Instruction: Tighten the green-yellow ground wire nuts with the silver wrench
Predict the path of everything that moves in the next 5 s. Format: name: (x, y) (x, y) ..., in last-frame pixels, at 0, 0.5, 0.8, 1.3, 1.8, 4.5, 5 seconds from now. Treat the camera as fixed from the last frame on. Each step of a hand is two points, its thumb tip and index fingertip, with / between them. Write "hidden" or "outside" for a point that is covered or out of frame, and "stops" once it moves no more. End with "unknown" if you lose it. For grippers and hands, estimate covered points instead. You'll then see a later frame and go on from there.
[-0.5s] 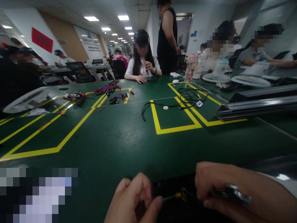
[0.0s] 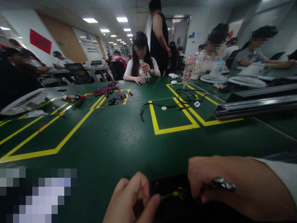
silver wrench: (208, 187) (209, 177) (217, 191) (215, 196) (217, 201) hidden hidden
right hand: (201, 192)/(200, 202) (201, 185)/(201, 193) (200, 191)/(209, 203) (203, 200)/(209, 214) (204, 204)/(210, 220) unknown

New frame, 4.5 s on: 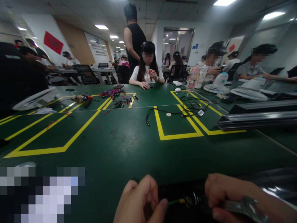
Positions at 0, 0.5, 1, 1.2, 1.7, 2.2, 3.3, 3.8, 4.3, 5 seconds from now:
silver wrench: hidden hidden (221, 208) (218, 202) (220, 205) (223, 209) hidden hidden (222, 205) (218, 200)

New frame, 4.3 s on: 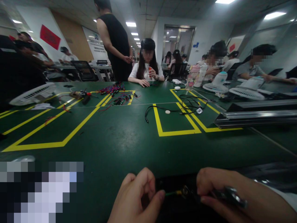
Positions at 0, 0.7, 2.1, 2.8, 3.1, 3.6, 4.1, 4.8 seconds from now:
silver wrench: (216, 195) (212, 190) (214, 197) (216, 196) (217, 195) (215, 195) (214, 195) (217, 192)
right hand: (201, 196)/(204, 204) (203, 193)/(203, 204) (203, 198)/(206, 210) unknown

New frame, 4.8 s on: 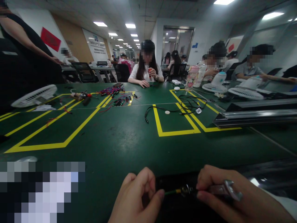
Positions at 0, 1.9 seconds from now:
right hand: (199, 190)/(202, 199) (198, 195)/(205, 204)

